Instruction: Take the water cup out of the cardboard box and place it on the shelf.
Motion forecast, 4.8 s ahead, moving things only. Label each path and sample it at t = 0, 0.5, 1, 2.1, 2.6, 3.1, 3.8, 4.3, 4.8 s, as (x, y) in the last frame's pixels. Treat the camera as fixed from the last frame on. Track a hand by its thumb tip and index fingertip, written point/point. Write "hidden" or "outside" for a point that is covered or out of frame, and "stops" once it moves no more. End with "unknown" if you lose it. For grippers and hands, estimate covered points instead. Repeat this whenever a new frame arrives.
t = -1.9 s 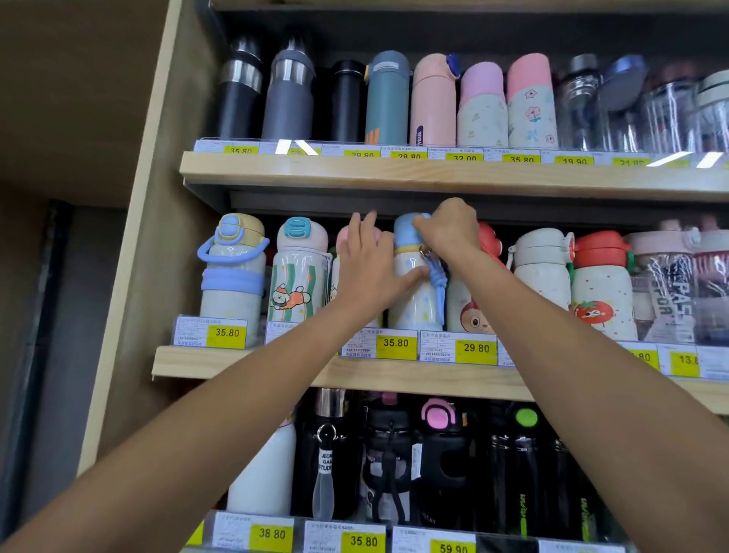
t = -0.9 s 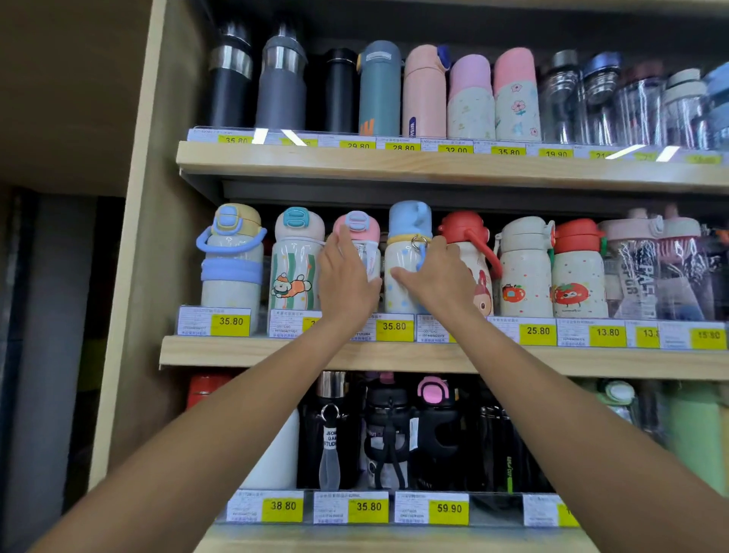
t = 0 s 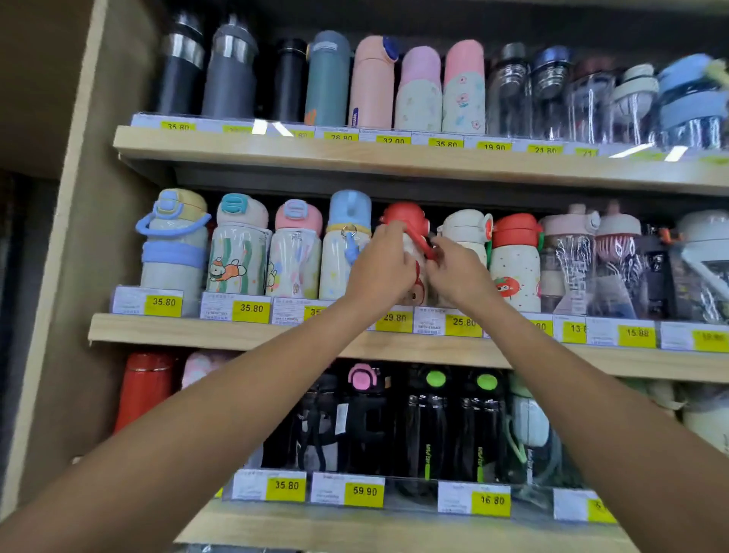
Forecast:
left hand: (402, 252)/(403, 233) (401, 280)/(391, 274) (404, 277)/(394, 263) (382, 284)/(385, 277) (379, 284)/(385, 280) (434, 271)/(441, 253) (444, 296)/(459, 285) (447, 297)/(455, 282) (439, 302)/(450, 280)
right hand: (430, 261)/(424, 250) (421, 252)/(404, 235) (425, 262)/(426, 262) (399, 256)/(392, 251) (410, 257)/(395, 251) (484, 254)/(480, 236) (473, 285)/(471, 263) (466, 285)/(466, 269) (480, 279)/(477, 262)

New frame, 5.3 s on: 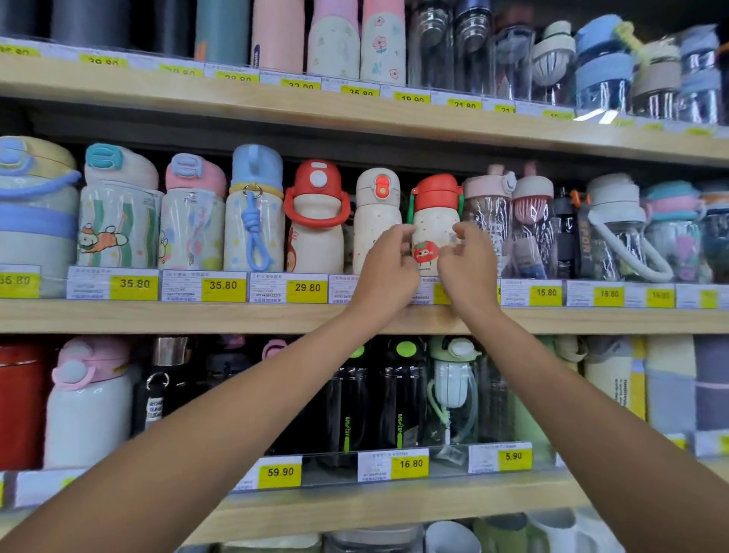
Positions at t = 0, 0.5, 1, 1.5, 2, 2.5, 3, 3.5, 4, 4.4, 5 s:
left hand: (401, 256)/(416, 228) (419, 256)/(426, 234) (427, 261)/(426, 243) (421, 262)/(420, 241) (417, 266)/(424, 257) (420, 265)/(420, 241) (428, 257)/(425, 256) (416, 264)/(424, 261) stops

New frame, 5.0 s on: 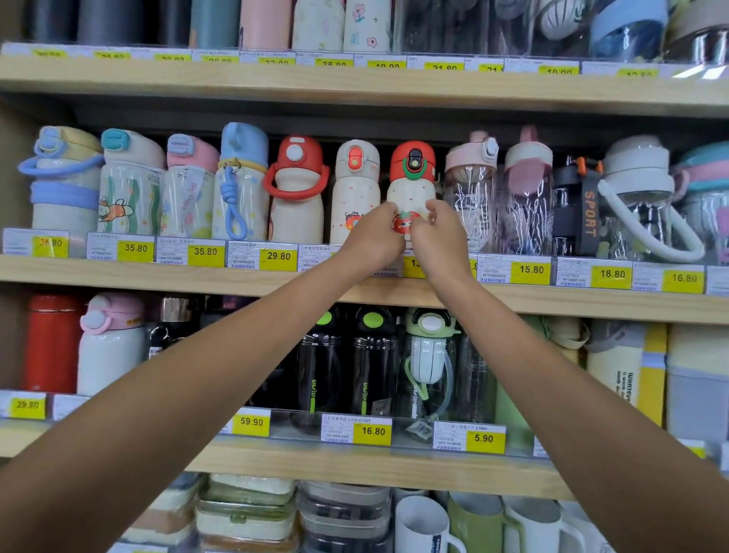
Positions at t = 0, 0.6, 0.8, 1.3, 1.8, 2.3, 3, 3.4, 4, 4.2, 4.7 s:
left hand: (391, 238)/(400, 233) (462, 240)/(473, 223) (457, 243)/(463, 210) (448, 247)/(456, 211) (458, 234)/(464, 197) (538, 232)/(535, 202) (549, 224)/(540, 220) (538, 227)/(529, 216) (570, 224)/(568, 204) (583, 221)/(583, 215) (594, 205)/(615, 227)
right hand: (419, 217)/(425, 199) (480, 230)/(477, 213) (484, 228)/(489, 203) (488, 228)/(493, 202) (496, 231)/(494, 208) (559, 229)/(547, 205) (562, 228)/(556, 217) (559, 229)/(552, 216) (612, 234)/(599, 213) (611, 238)/(602, 227) (583, 233)/(580, 229)

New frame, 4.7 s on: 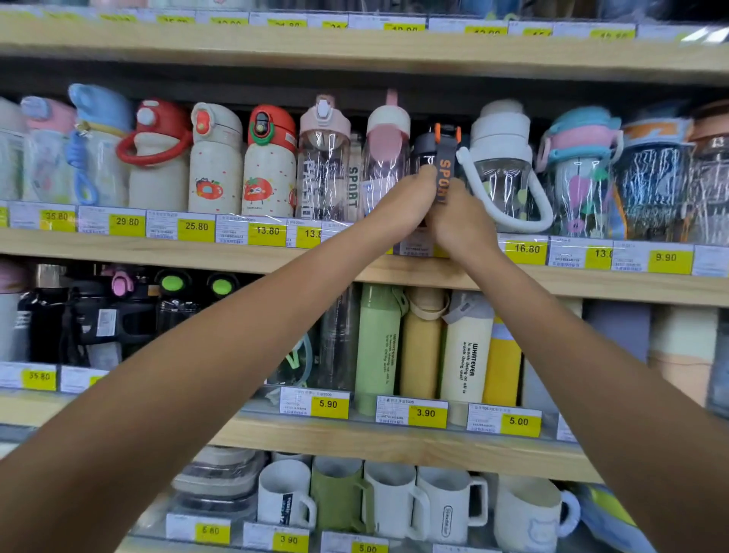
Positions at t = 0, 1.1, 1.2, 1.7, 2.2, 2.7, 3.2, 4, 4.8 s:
clear bottle with teal and pink lid: (583, 173) (583, 173) (583, 173) (583, 173) (583, 173) (583, 173) (583, 173) (588, 171) (601, 172)
left hand: (427, 171)/(441, 194) (481, 184)/(483, 183) (499, 193)/(483, 191) (494, 200)/(471, 195) (484, 198)/(471, 191) (477, 209)/(469, 188) (565, 205)/(557, 172) (586, 207)/(582, 180) (582, 203)/(606, 207)
right hand: (428, 201)/(435, 198) (526, 194)/(529, 180) (523, 203)/(519, 198) (505, 219)/(504, 221) (496, 219)/(496, 219) (530, 215)/(517, 210) (612, 216)/(607, 188) (618, 212)/(608, 193) (612, 212)/(636, 209)

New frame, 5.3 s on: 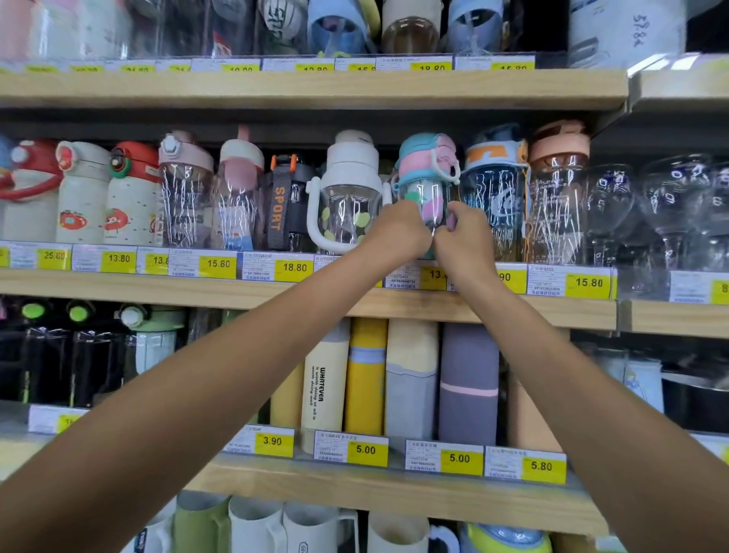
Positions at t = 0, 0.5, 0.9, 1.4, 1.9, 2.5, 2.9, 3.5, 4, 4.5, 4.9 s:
left hand: (410, 234)/(415, 232) (416, 231)/(421, 232) (446, 185)/(410, 134) (468, 184)/(407, 139) (455, 184)/(413, 144) (452, 190)/(405, 133) (449, 191)/(408, 132) (455, 207)/(396, 152) (450, 214)/(396, 156) (450, 226)/(435, 186) (587, 383)/(601, 357)
right hand: (449, 233)/(448, 229) (454, 225)/(453, 216) (503, 192)/(509, 168) (479, 186)/(532, 139) (468, 199)/(519, 145) (465, 200)/(527, 160) (467, 202)/(526, 166) (469, 208)/(528, 170) (468, 216)/(520, 182) (499, 231)/(517, 205) (648, 378)/(627, 365)

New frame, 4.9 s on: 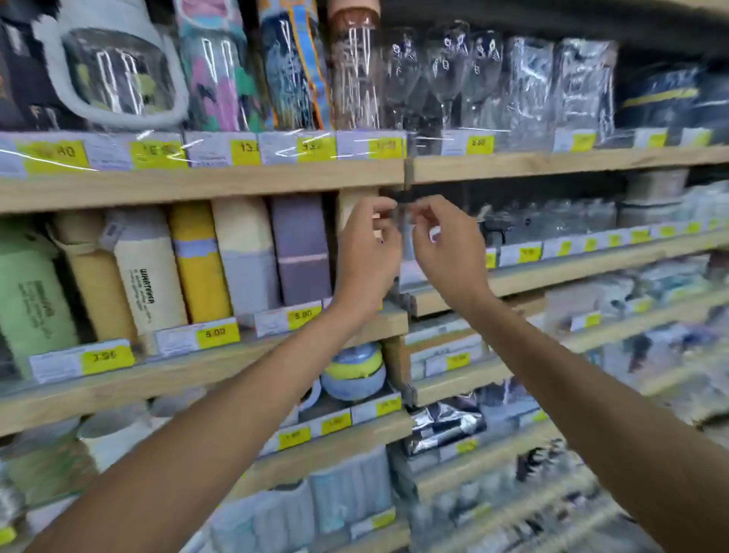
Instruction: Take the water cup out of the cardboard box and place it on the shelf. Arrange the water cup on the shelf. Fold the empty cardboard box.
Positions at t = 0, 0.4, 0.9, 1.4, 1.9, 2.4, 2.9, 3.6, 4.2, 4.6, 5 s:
left hand: (385, 228)/(394, 206) (559, 409)/(560, 396) outside outside outside outside outside outside outside outside outside
right hand: (422, 215)/(412, 209) (616, 425)/(600, 418) outside outside outside outside outside outside outside outside outside

